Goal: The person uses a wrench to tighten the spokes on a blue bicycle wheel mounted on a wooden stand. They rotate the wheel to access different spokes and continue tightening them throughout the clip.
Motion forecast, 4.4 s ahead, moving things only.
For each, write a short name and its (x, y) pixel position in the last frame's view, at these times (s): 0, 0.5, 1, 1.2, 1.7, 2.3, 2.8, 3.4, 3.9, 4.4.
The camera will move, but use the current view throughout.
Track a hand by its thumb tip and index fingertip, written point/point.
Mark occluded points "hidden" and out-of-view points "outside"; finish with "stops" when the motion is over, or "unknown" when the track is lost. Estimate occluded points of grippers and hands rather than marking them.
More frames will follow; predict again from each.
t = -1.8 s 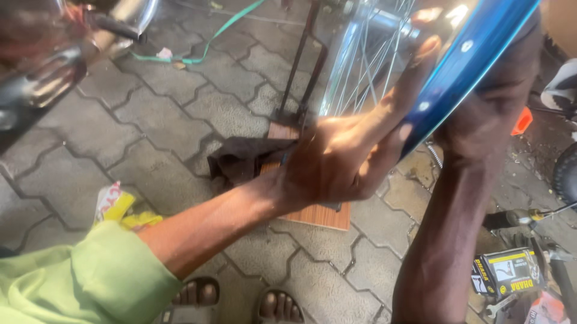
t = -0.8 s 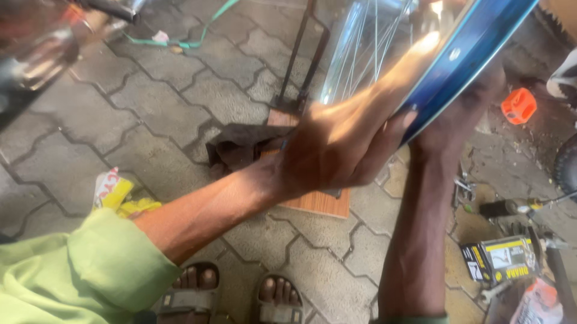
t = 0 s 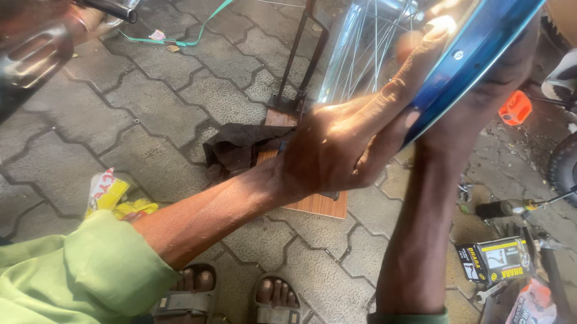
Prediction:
left hand: (395, 119)/(414, 75) (393, 126)/(404, 73) (393, 113)/(409, 65) (417, 87)/(436, 25) (385, 123)/(390, 111) (400, 127)/(415, 104) (392, 112)/(420, 68) (410, 103)/(431, 48) (374, 146)/(378, 131) (383, 118)/(408, 73)
right hand: (425, 43)/(481, 7) (405, 44)/(405, 44) (435, 35)/(439, 30) (453, 17)/(458, 5) (481, 30)/(492, 16) (472, 31)/(464, 16) (459, 22)/(498, 9) (427, 26)/(452, 24) (425, 56)/(442, 46) (453, 35)/(469, 9)

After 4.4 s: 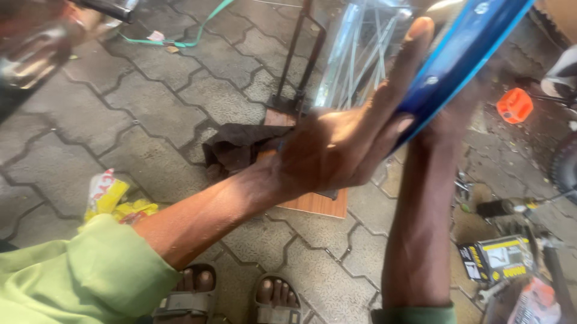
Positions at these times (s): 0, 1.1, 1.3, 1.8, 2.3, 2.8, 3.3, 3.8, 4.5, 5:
small silver spoke wrench: hidden hidden hidden hidden hidden hidden (518, 15) (417, 12) (425, 18) hidden
left hand: (381, 116)/(405, 71) (403, 119)/(406, 70) (391, 126)/(398, 86) (395, 120)/(411, 82) (399, 111)/(422, 62) (394, 120)/(406, 82) (385, 96)/(397, 64) (368, 121)/(395, 74) (375, 115)/(401, 68) (396, 107)/(413, 59)
right hand: (451, 32)/(466, 6) (479, 12)/(500, 4) (461, 39)/(492, 21) (475, 25)/(479, 10) (465, 21)/(501, 1) (457, 10)/(462, 10) (461, 32)/(505, 7) (442, 27)/(451, 18) (459, 8)/(457, 29) (444, 28)/(471, 11)

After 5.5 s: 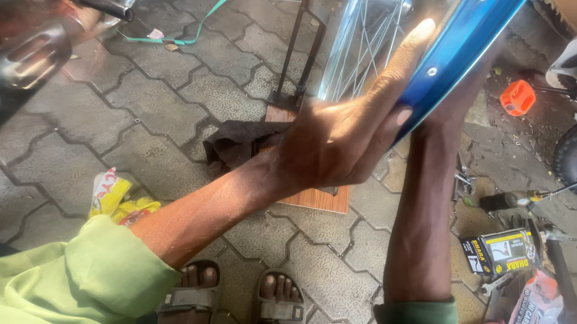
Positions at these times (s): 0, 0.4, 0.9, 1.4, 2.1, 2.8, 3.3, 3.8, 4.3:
blue-rimmed spoked bicycle wheel: (410, 47) (410, 47) (413, 44) (402, 71) (373, 111) (367, 117) (366, 120) stops
small silver spoke wrench: hidden hidden hidden (515, 73) (361, 202) (364, 204) (371, 187) (365, 182) (363, 177)
left hand: (386, 119)/(409, 89) (391, 108)/(411, 58) (393, 104)/(420, 53) (365, 135)/(389, 104) (316, 132)/(316, 112) (338, 148)/(343, 99) (337, 146)/(340, 101) (339, 149)/(338, 103) (338, 151)/(338, 107)
right hand: (442, 25)/(449, 21) (457, 27)/outside (467, 26)/outside (489, 91)/(486, 89) (354, 202)/(356, 204) (356, 205)/(357, 204) (365, 188)/(364, 187) (363, 182)/(357, 182) (367, 178)/(358, 179)

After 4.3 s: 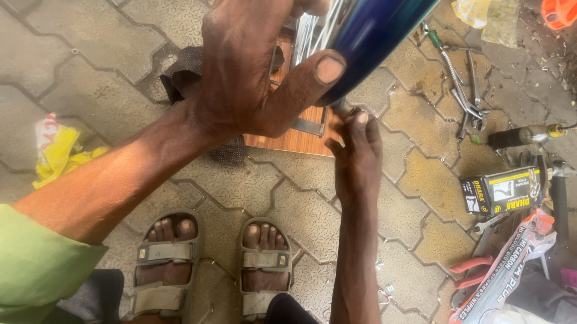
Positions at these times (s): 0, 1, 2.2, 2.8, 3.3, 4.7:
small silver spoke wrench: (357, 115) (356, 137) (352, 139) (350, 140) (349, 142) (344, 146)
left hand: (316, 80)/(319, 14) (328, 80)/(324, 21) (327, 75)/(322, 35) (328, 68)/(322, 40) (322, 71)/(301, 73) (330, 80)/(310, 69)
right hand: (362, 116)/(352, 118) (349, 128)/(341, 133) (343, 133)/(338, 136) (341, 134)/(336, 138) (340, 136)/(336, 139) (335, 140)/(330, 142)

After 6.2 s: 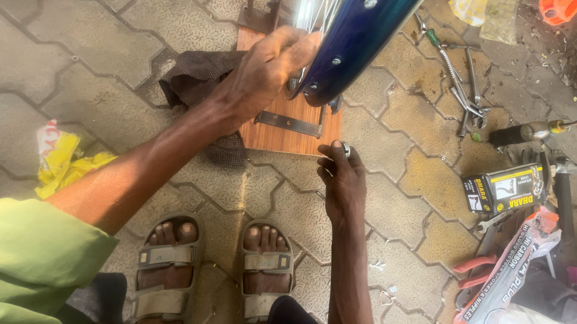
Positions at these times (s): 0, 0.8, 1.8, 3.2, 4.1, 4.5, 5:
blue-rimmed spoked bicycle wheel: (347, 38) (360, 10) outside outside outside outside outside
small silver spoke wrench: (345, 149) (366, 128) hidden outside outside outside outside
left hand: (308, 49)/(314, 47) (307, 64)/(308, 42) (350, 47)/(362, 10) outside (410, 4)/outside (366, 40)/outside (387, 7)/outside
right hand: (335, 144)/(330, 146) (354, 131)/(351, 130) outside outside outside outside outside

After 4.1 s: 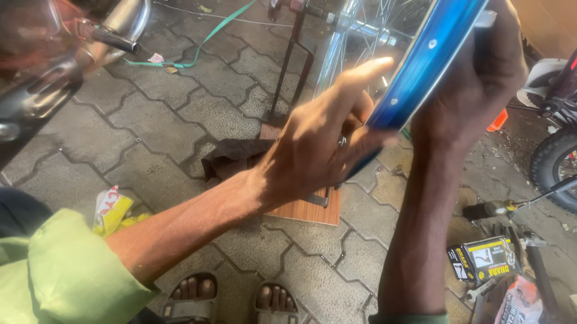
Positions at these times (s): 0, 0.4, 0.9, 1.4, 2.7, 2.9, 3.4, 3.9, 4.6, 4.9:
blue-rimmed spoked bicycle wheel: (392, 67) (390, 61) (395, 56) (395, 53) (389, 72) (387, 71) (387, 67) (395, 58) (391, 56) (390, 60)
small silver spoke wrench: (485, 18) (458, 26) (428, 35) (402, 43) hidden hidden (410, 28) (411, 27) (413, 25) (418, 14)
left hand: (385, 131)/(381, 72) (360, 146)/(374, 109) (372, 133)/(382, 82) (368, 130)/(368, 73) (363, 125)/(375, 76) (371, 129)/(387, 81) (366, 129)/(374, 76) (384, 113)/(380, 46) (374, 134)/(375, 76) (370, 133)/(375, 78)
right hand: (458, 27)/(461, 6) (414, 61)/(415, 67) (424, 47)/(420, 35) (410, 60)/(426, 56) (412, 57)/(413, 46) (420, 51)/(423, 37) (414, 39)/(427, 35) (411, 34)/(426, 36) (405, 29)/(411, 8) (416, 17)/outside

